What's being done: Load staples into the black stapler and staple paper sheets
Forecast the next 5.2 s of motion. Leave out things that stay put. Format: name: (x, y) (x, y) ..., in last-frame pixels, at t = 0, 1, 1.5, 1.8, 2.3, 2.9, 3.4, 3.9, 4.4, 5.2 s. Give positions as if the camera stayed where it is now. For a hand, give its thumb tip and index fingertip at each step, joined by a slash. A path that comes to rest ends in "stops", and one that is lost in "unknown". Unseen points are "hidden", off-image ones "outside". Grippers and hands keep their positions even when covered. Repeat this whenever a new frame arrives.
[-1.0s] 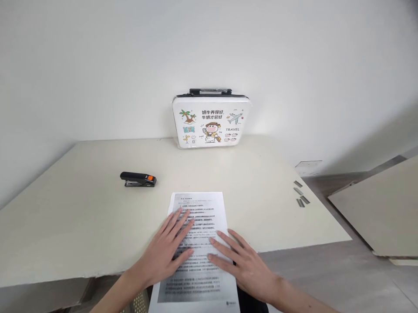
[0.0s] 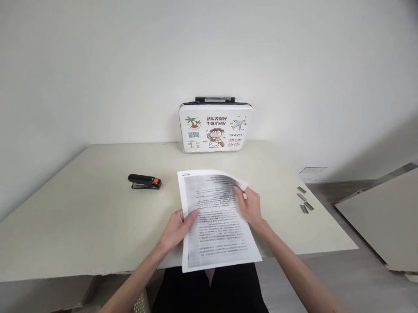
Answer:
printed paper sheets: (216, 217) (228, 226) (222, 230) (222, 230) (215, 223) (215, 223) (193, 231) (145, 241) (158, 227) (154, 228)
bunch of silver staple strips: (305, 201) (305, 201) (305, 201) (305, 201) (305, 201) (302, 193) (239, 177) (178, 175) (173, 173) (181, 169)
left hand: (200, 211)/(202, 214) (188, 204)/(204, 199) (204, 219)/(211, 208) (232, 228)/(236, 209) (228, 220)/(233, 202) (168, 187)/(167, 172) (186, 237)/(196, 216) (149, 235)/(152, 211) (170, 206)/(164, 187) (168, 206)/(165, 188)
right hand: (236, 188)/(230, 187) (251, 222)/(237, 214) (260, 232)/(244, 218) (276, 232)/(261, 220) (311, 208)/(310, 204) (291, 196)/(306, 187) (235, 178)/(232, 174) (175, 175)/(170, 173) (173, 174)/(169, 172) (188, 172)/(185, 167)

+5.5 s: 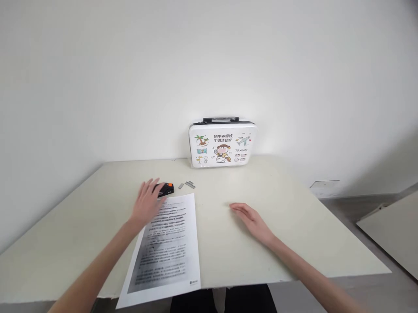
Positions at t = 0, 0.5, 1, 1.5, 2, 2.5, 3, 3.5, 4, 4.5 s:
printed paper sheets: (167, 243) (167, 243) (167, 243) (167, 243) (167, 243) (168, 240) (176, 253) (197, 269) (195, 270) (188, 266)
black stapler with orange button: (159, 190) (160, 183) (228, 217) (244, 228) stops
left hand: (165, 197)/(165, 185) (157, 185)/(155, 181) (226, 222)/(223, 216) (245, 233)/(242, 226) (190, 198)/(188, 193) (185, 195)/(180, 196) (195, 205)/(189, 206) (215, 217)/(206, 220) (214, 237)/(216, 229) (202, 224)/(205, 215)
right hand: (237, 211)/(232, 209) (250, 226)/(244, 230) (258, 220)/(250, 217) (261, 217)/(249, 218) (260, 218)/(251, 221) (259, 218)/(249, 219) (258, 218)/(249, 220) (259, 218)/(248, 219) (259, 218)/(250, 220) (260, 218)/(250, 222)

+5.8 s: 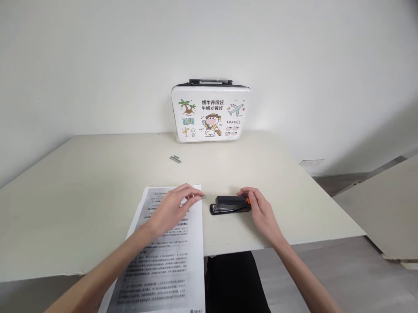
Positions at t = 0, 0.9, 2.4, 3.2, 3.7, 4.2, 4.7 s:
short silver staple strip: (203, 197) (190, 203) (192, 204) hidden hidden hidden hidden
left hand: (199, 196)/(204, 198) (186, 204)/(191, 204) (194, 207)/(191, 199) (202, 208)/(205, 207) (203, 207)/(206, 206) (202, 211)/(202, 208) (217, 212)/(216, 204)
right hand: (251, 192)/(242, 193) (250, 193)/(241, 194) (250, 192)/(240, 195) (250, 192)/(241, 195) (250, 192)/(241, 196) (250, 192)/(241, 195) (235, 207)/(233, 196)

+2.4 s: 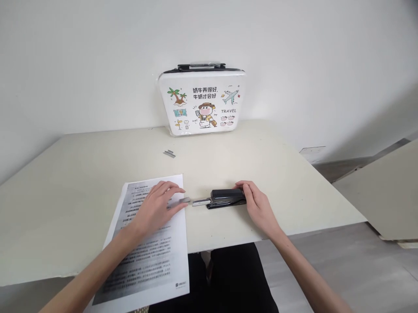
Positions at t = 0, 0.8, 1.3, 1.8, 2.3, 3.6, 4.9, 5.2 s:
printed paper sheets: (148, 237) (148, 237) (148, 237) (148, 237) (148, 237) (145, 238) (176, 260) (177, 261)
left hand: (187, 202)/(185, 194) (195, 204)/(199, 202) (196, 202)/(200, 201) (195, 206)/(196, 203) (211, 207)/(211, 198) (168, 178)/(166, 175) (199, 194)/(196, 193) (199, 196)/(196, 194)
right hand: (245, 184)/(235, 188) (245, 184)/(236, 188) (245, 184)/(236, 189) (245, 185)/(236, 188) (230, 200)/(228, 189) (229, 200)/(228, 192) stops

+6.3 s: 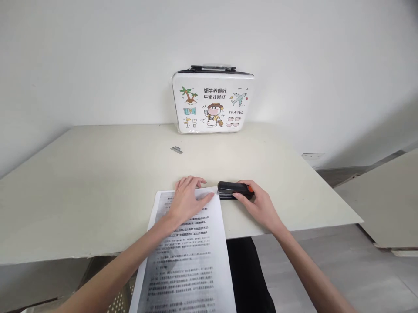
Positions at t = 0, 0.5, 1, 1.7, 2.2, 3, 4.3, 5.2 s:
printed paper sheets: (185, 250) (186, 249) (182, 247) (180, 243) (180, 245) (179, 239) (169, 246) (168, 229)
black stapler with orange button: (234, 190) (233, 190) (232, 191) (230, 191) (228, 193) (226, 193) (241, 200) (247, 198)
left hand: (211, 193)/(206, 185) (216, 224)/(223, 202) (214, 226)/(223, 205) (215, 226)/(222, 206) (215, 228)/(221, 206) (213, 225)/(220, 204) (194, 202)/(199, 190) (154, 231)/(161, 201)
right hand: (236, 192)/(237, 187) (242, 174)/(235, 181) (218, 166)/(216, 176) (216, 170)/(214, 178) (214, 170)/(215, 182) (214, 176)/(213, 177) (242, 184)/(241, 200) (249, 202)/(251, 198)

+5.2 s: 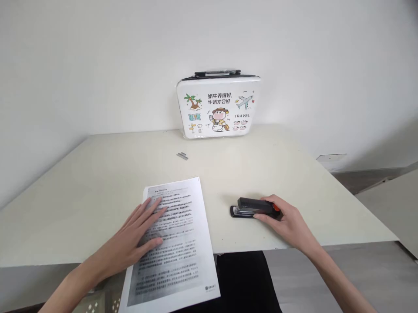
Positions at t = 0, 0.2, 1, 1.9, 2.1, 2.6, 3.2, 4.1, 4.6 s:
printed paper sheets: (172, 239) (184, 238) (268, 190) (282, 191) stops
black stapler with orange button: (255, 208) (264, 202) (279, 196) (198, 179) (198, 178) (193, 176) (191, 175) (191, 174) (190, 171)
left hand: (160, 239)/(166, 209) (173, 237)/(179, 207) (242, 182)/(242, 170) (178, 169)/(182, 173) (191, 183)/(191, 175) (188, 181)/(184, 176) (183, 183)/(182, 168) (152, 158)/(163, 162) (159, 165)/(174, 162)
right hand: (257, 213)/(260, 207) (264, 207)/(266, 202) (281, 202)/(284, 195) (209, 170)/(204, 173) (213, 168)/(208, 170) (223, 160)/(221, 163) (209, 165)/(205, 172) (197, 181)/(198, 172) (204, 175)/(195, 176)

